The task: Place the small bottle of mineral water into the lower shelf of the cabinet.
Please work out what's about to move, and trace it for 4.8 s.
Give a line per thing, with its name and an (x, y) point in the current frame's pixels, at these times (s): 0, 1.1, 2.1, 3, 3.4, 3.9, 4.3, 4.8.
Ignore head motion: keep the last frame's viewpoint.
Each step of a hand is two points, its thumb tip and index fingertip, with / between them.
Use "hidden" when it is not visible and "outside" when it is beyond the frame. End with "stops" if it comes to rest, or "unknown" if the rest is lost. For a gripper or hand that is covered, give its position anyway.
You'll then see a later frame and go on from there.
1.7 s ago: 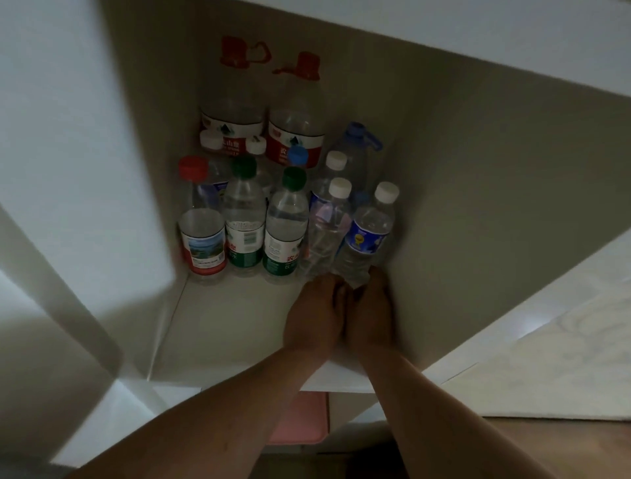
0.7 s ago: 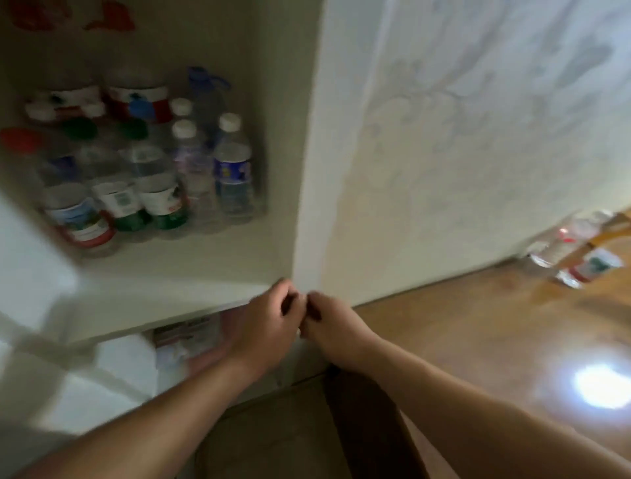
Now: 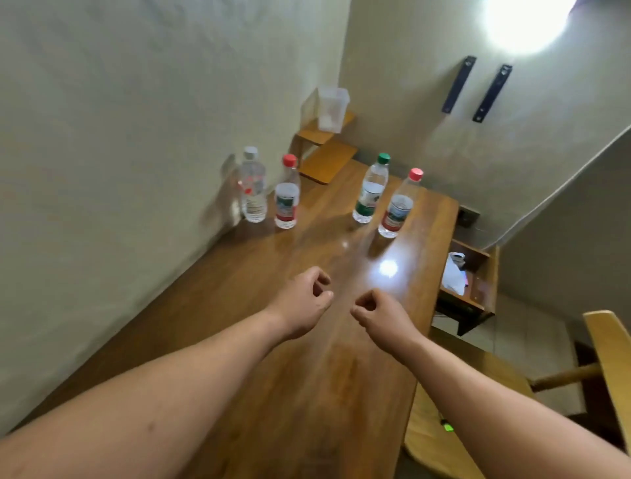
red-capped bottle with blue landscape label: (399, 205) (359, 255) hidden hidden hidden hidden hidden hidden
left hand: (332, 294)/(329, 288) (353, 278)/(345, 263) unknown
right hand: (351, 306)/(356, 306) (336, 269)/(354, 246) unknown

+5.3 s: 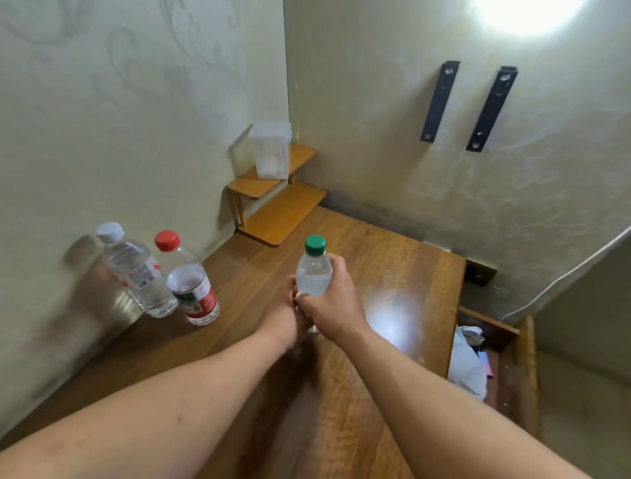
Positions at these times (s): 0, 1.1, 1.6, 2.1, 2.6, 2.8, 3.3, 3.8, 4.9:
red-capped bottle with dark green landscape label: (188, 282) (188, 282) (188, 282) (188, 282) (188, 282) (188, 282) (188, 282) (188, 282) (173, 312)

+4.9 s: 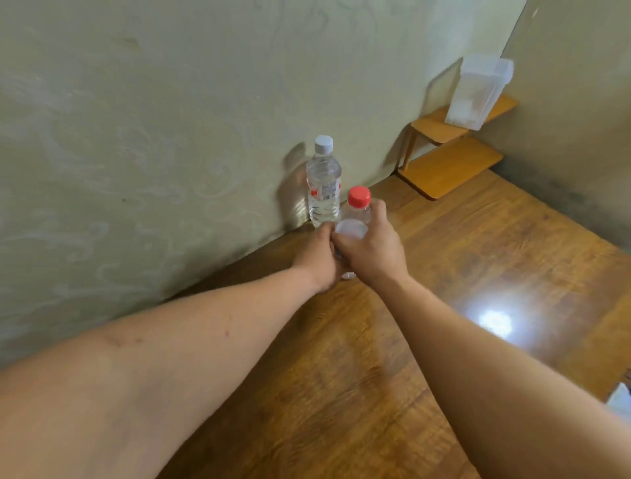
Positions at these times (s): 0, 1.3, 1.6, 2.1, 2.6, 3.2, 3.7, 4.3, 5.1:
red-capped bottle with dark green landscape label: (352, 230) outside outside outside outside outside stops
white-capped clear bottle with red and white label: (323, 185) (323, 185) (323, 185) (323, 185) (323, 185) (323, 185) (323, 185) (323, 185) (275, 250)
left hand: (353, 265)/(346, 235) outside outside outside outside outside (43, 447)/(35, 452) (294, 202)/(287, 168) (267, 271)/(266, 220)
right hand: (333, 233)/(359, 208) outside outside outside outside outside (180, 421)/(190, 423) (310, 195)/(347, 167) (252, 237)/(269, 220)

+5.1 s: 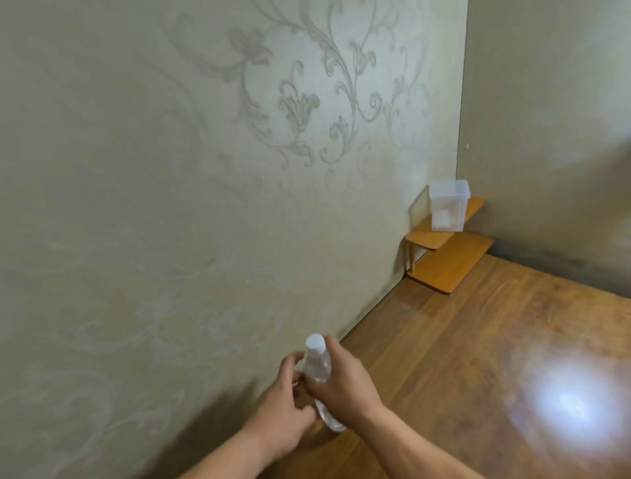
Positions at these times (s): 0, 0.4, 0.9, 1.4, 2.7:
white-capped clear bottle with red and white label: (322, 382) outside hidden outside outside
left hand: (323, 409)/(311, 356) outside outside outside outside
right hand: (303, 377)/(314, 357) outside unknown

